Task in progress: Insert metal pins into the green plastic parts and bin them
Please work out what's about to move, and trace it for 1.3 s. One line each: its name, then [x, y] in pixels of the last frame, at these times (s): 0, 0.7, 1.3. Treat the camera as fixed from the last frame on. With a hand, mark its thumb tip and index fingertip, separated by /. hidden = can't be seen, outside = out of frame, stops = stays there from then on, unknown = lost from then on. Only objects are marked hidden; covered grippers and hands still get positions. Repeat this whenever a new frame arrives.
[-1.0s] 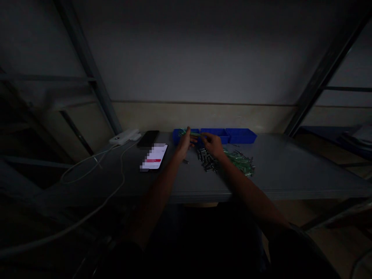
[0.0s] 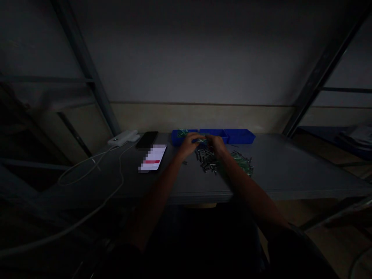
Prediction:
green plastic part with metal pins: [202, 140] [199, 139] [194, 132]
left hand: [199, 142]/[204, 138] [197, 138]/[198, 140] [191, 132]/[193, 129]

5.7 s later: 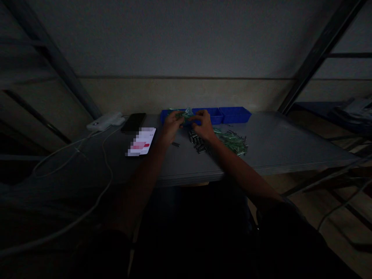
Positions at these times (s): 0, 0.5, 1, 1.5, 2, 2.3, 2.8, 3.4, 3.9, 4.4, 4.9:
left hand: [185, 118]/[185, 114] [186, 126]/[191, 125] [185, 115]/[187, 119] [187, 125]/[189, 121] [187, 125]/[190, 124] [183, 115]/[187, 125] [183, 125]/[184, 120] [185, 126]/[189, 125] [181, 114]/[184, 125] [187, 121]/[187, 120] [184, 125]/[189, 124]
right hand: [192, 123]/[188, 119] [196, 116]/[198, 122] [199, 122]/[195, 120] [198, 114]/[196, 124] [196, 119]/[197, 123] [194, 123]/[192, 123] [198, 125]/[191, 124] [194, 119]/[198, 124] [194, 124]/[192, 125] [195, 116]/[194, 126] [194, 117]/[197, 124]

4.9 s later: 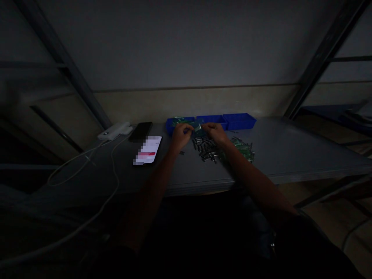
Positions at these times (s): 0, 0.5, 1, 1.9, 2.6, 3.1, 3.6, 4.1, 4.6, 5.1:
left hand: [190, 132]/[194, 131] [190, 126]/[192, 133] [190, 130]/[193, 126] [186, 119]/[194, 131] [193, 134]/[199, 131] [186, 122]/[192, 130] [193, 128]/[195, 125] [193, 126]/[195, 131] [187, 126]/[189, 126] [191, 131]/[197, 130]
right hand: [199, 125]/[202, 131] [198, 132]/[195, 132] [198, 121]/[197, 131] [199, 131]/[194, 129] [202, 122]/[202, 131] [199, 129]/[195, 127] [203, 119]/[198, 128] [198, 129]/[194, 127] [197, 133]/[194, 127] [202, 122]/[200, 134]

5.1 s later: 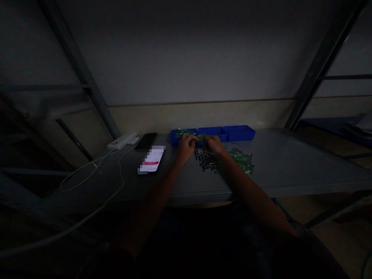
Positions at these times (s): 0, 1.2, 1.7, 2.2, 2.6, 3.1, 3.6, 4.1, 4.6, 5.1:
green plastic part with metal pins: [200, 139] [197, 136] [198, 137] [193, 138] [196, 139] [198, 139] [196, 138] [198, 139] [201, 139] [181, 129]
left hand: [193, 141]/[198, 141] [192, 139]/[194, 136] [192, 138]/[195, 139] [190, 133]/[193, 138] [194, 142]/[197, 137] [194, 139]/[197, 144] [195, 140]/[195, 141] [190, 142]/[198, 138] [197, 146]/[202, 146] unknown
right hand: [203, 133]/[202, 144] [201, 131]/[196, 142] [200, 135]/[203, 143] [202, 141]/[195, 140] [202, 132]/[201, 142] [201, 138]/[198, 140] [203, 143]/[196, 140] [202, 131]/[201, 142] [203, 137]/[201, 139] [182, 128]/[180, 123]

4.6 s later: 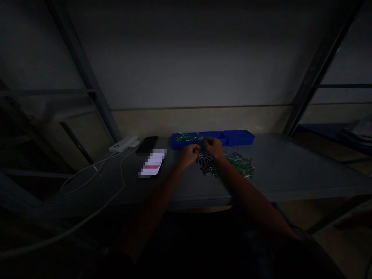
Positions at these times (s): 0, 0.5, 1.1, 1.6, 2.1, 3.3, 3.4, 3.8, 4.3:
green plastic part with metal pins: [202, 143] [182, 133] hidden hidden hidden hidden hidden hidden hidden
right hand: [204, 141]/[202, 143] [183, 132]/[182, 127] [215, 146]/[211, 143] [215, 149]/[213, 147] [214, 144]/[212, 145] [201, 143]/[208, 149] [201, 144]/[208, 150] [202, 145]/[207, 149] [200, 147]/[208, 153]

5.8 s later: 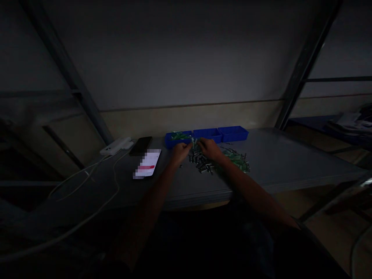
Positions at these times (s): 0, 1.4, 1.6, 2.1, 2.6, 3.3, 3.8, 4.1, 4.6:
left hand: [192, 143]/[190, 150] [193, 146]/[196, 144] [190, 139]/[194, 143] [193, 142]/[192, 141] [193, 143]/[196, 145] [192, 142]/[193, 140] [193, 143]/[194, 143] [185, 135]/[191, 144] [192, 143]/[192, 141]
right hand: [198, 143]/[197, 146] [199, 141]/[201, 137] [200, 140]/[201, 140] [198, 139]/[198, 143] [198, 139]/[198, 143] [197, 140]/[197, 146] [198, 139]/[202, 146] [198, 144]/[195, 144] [198, 140]/[197, 144]

